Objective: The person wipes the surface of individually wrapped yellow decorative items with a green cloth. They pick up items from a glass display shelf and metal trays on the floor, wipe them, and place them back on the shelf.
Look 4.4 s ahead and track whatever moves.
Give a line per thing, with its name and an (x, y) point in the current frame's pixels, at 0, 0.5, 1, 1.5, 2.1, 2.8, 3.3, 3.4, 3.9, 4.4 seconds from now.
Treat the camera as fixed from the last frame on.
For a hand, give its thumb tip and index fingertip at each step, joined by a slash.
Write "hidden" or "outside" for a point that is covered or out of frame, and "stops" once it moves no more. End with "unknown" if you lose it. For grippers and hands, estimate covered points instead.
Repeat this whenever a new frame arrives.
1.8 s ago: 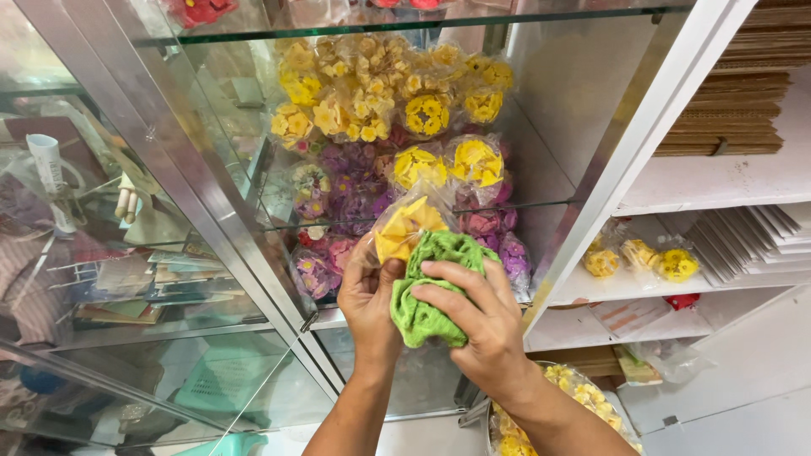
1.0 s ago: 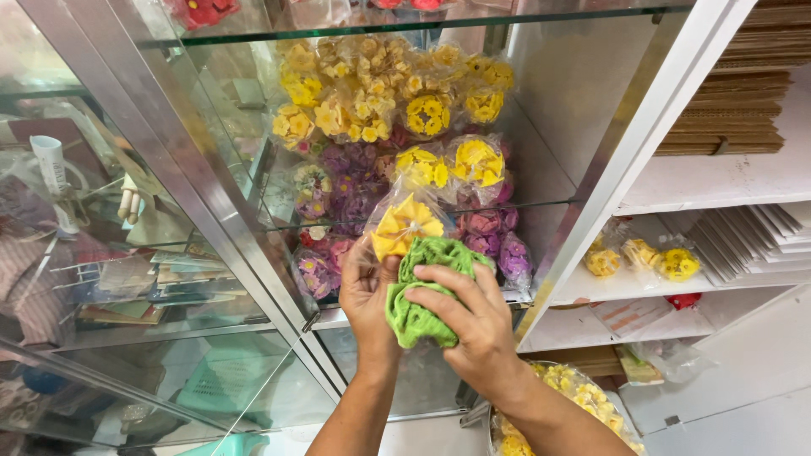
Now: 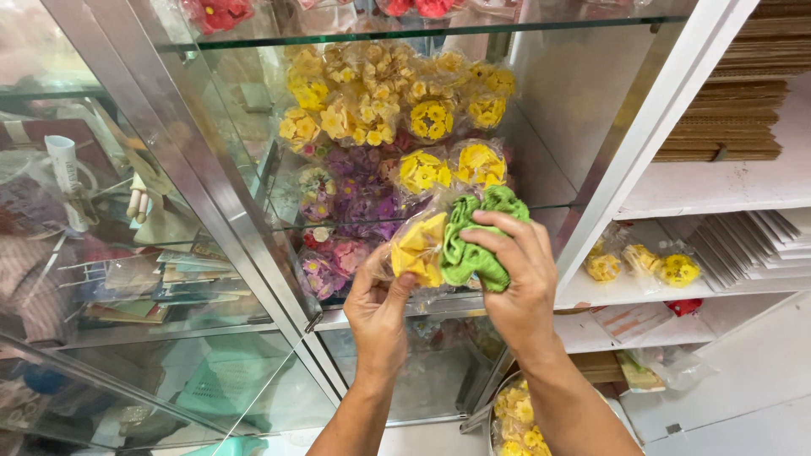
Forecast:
green cloth: (479, 238) (460, 264) (477, 245) (485, 240) (471, 256) (474, 246) (478, 244) (480, 241) (525, 167) (506, 163)
wrapped golden-yellow flower ball: (421, 247) (426, 244) (431, 247) (431, 255) (424, 244) (415, 242) (413, 239) (414, 237) (384, 175) (370, 174)
left hand: (412, 279)/(394, 253) (429, 271)/(418, 246) (431, 279)/(416, 251) (429, 284)/(414, 257) (417, 279)/(400, 253) (405, 275)/(387, 249) (398, 269)/(384, 246) (397, 267)/(383, 246) (377, 204)/(373, 178) (360, 205)/(370, 175)
right hand: (506, 280)/(467, 241) (449, 285)/(435, 277) (470, 262)/(454, 252) (489, 262)/(468, 245) (453, 281)/(460, 255) (483, 282)/(466, 248) (467, 264)/(463, 249) (471, 264)/(468, 246) (524, 193)/(530, 171) (505, 186)/(505, 150)

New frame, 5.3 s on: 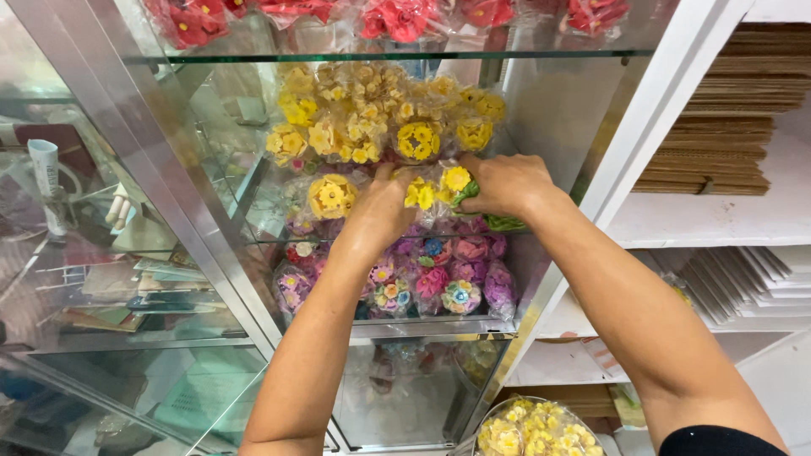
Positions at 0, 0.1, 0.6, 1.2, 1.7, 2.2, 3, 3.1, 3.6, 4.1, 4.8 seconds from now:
green cloth: (484, 203) (485, 203) (502, 201) (483, 99) (471, 93) (459, 94) (436, 137) (422, 161) (372, 194) (376, 103) hidden
wrapped golden-yellow flower ball: (331, 196) (331, 196) (331, 196) (331, 196) (331, 196) (331, 196) (331, 196) (331, 196) (337, 175) (337, 75) (327, 45)
wrapped bright yellow flower ball: (419, 193) (418, 191) (417, 187) (427, 72) (426, 75) hidden hidden hidden hidden hidden hidden
wrapped bright yellow flower ball: (455, 181) (456, 181) (459, 167) (458, 65) (442, 73) (436, 77) hidden hidden hidden hidden hidden
left hand: (414, 222)/(417, 185) (412, 221)/(416, 185) (414, 220)/(426, 183) (427, 90)/(425, 47) (422, 81)/(423, 40) (429, 98)/(434, 87) (370, 156)/(363, 129) (361, 183)/(344, 139) (343, 212)/(348, 178) (346, 88)/(334, 49) (319, 45)/(324, 12)
right hand: (462, 212)/(461, 173) (469, 210)/(463, 171) (474, 195)/(485, 168) (456, 81)/(494, 77) (450, 76)/(471, 45) (445, 77)/(463, 71) (421, 131)/(432, 113) (405, 161)/(411, 146) (366, 213)/(371, 188) (364, 96)/(374, 74) (357, 36)/(354, 37)

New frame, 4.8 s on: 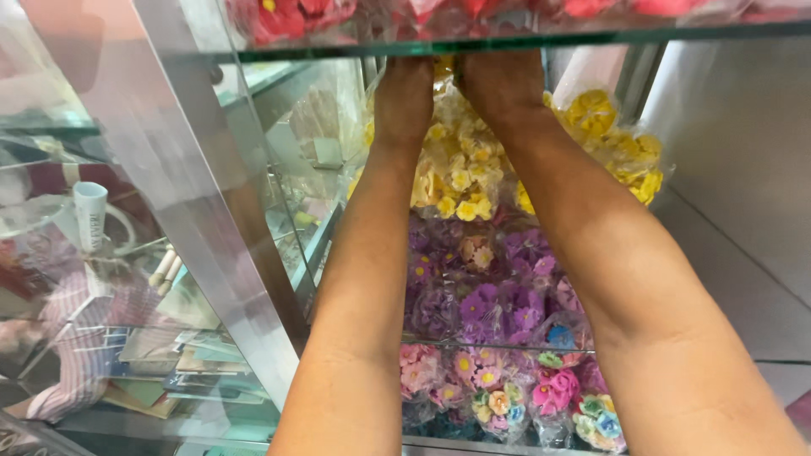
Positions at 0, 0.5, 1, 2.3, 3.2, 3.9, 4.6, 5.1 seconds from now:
green cloth: hidden hidden (468, 108) outside outside outside outside outside
wrapped golden-yellow flower ball: (442, 66) (444, 78) (446, 83) hidden hidden hidden hidden hidden
left hand: (422, 73)/(435, 31) (428, 109)/(436, 86) (438, 108)/(438, 94) outside outside outside outside outside
right hand: (473, 59)/(468, 61) (481, 91)/(463, 69) (480, 124)/(486, 93) outside outside outside outside outside

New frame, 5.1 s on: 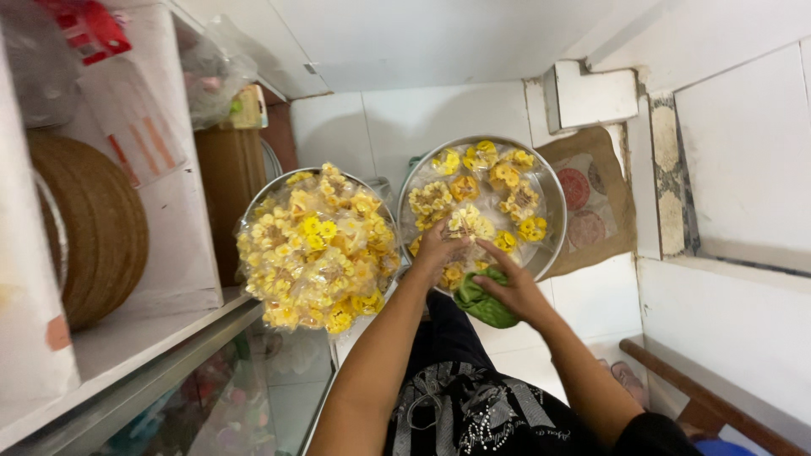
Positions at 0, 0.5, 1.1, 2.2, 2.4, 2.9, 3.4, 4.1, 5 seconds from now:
green cloth: (485, 298) (411, 244) (179, 376) outside outside outside outside hidden hidden
wrapped cream blossom cluster: (469, 223) (375, 234) (167, 365) outside outside outside outside hidden hidden
left hand: (480, 232)/(456, 206) (396, 253)/(363, 217) (201, 403)/(133, 371) outside outside outside outside outside unknown
right hand: (467, 288)/(471, 243) (392, 266)/(399, 205) (206, 390)/(156, 393) outside outside outside outside unknown

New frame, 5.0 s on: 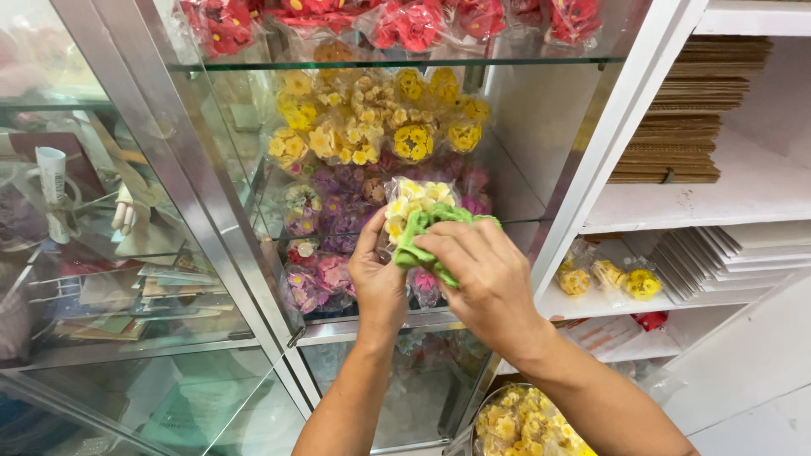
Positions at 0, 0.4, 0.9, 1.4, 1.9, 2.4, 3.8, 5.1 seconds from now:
green cloth: (433, 241) (461, 213) (478, 211) (502, 234) (511, 253) (490, 239) (475, 214) (460, 229)
wrapped cream blossom cluster: (417, 205) (418, 222) (427, 227) (425, 220) (455, 214) (465, 211) (454, 209) (449, 200)
left hand: (426, 246)/(393, 215) (438, 253)/(411, 220) (438, 260)/(411, 228) (412, 246)/(397, 217) (433, 226)/(422, 197) (436, 255)/(453, 206) (440, 246)/(438, 215) (429, 241)/(426, 211)
right hand: (427, 266)/(419, 247) (449, 236)/(438, 220) (470, 234)/(465, 214) (500, 248)/(499, 228) (497, 257)/(515, 231) (477, 257)/(482, 229) (468, 241)/(462, 217) (450, 252)/(442, 232)

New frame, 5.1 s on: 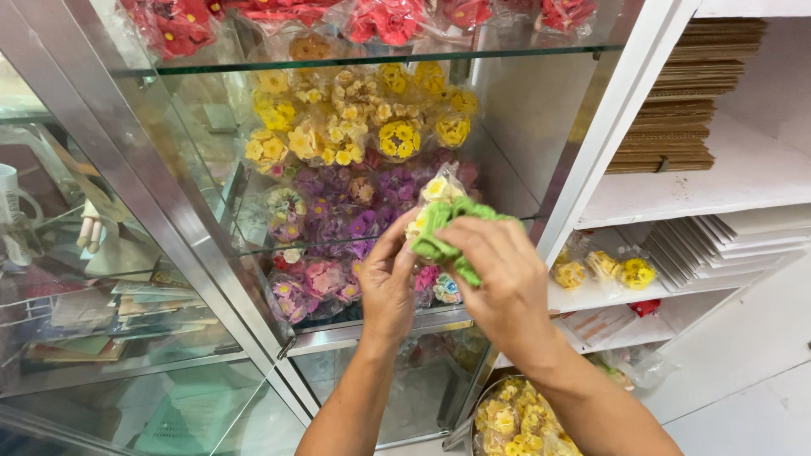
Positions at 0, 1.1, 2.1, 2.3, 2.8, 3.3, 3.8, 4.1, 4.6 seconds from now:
green cloth: (450, 236) (472, 204) outside outside outside outside outside (654, 361) (692, 357)
wrapped pale yellow flower: hidden hidden hidden hidden outside outside (629, 396) (602, 318) (651, 333)
right hand: (440, 259)/(431, 240) (463, 224)/(461, 205) outside outside outside outside (677, 453)/(694, 454) (651, 359)/(668, 348) (670, 376)/(674, 355)

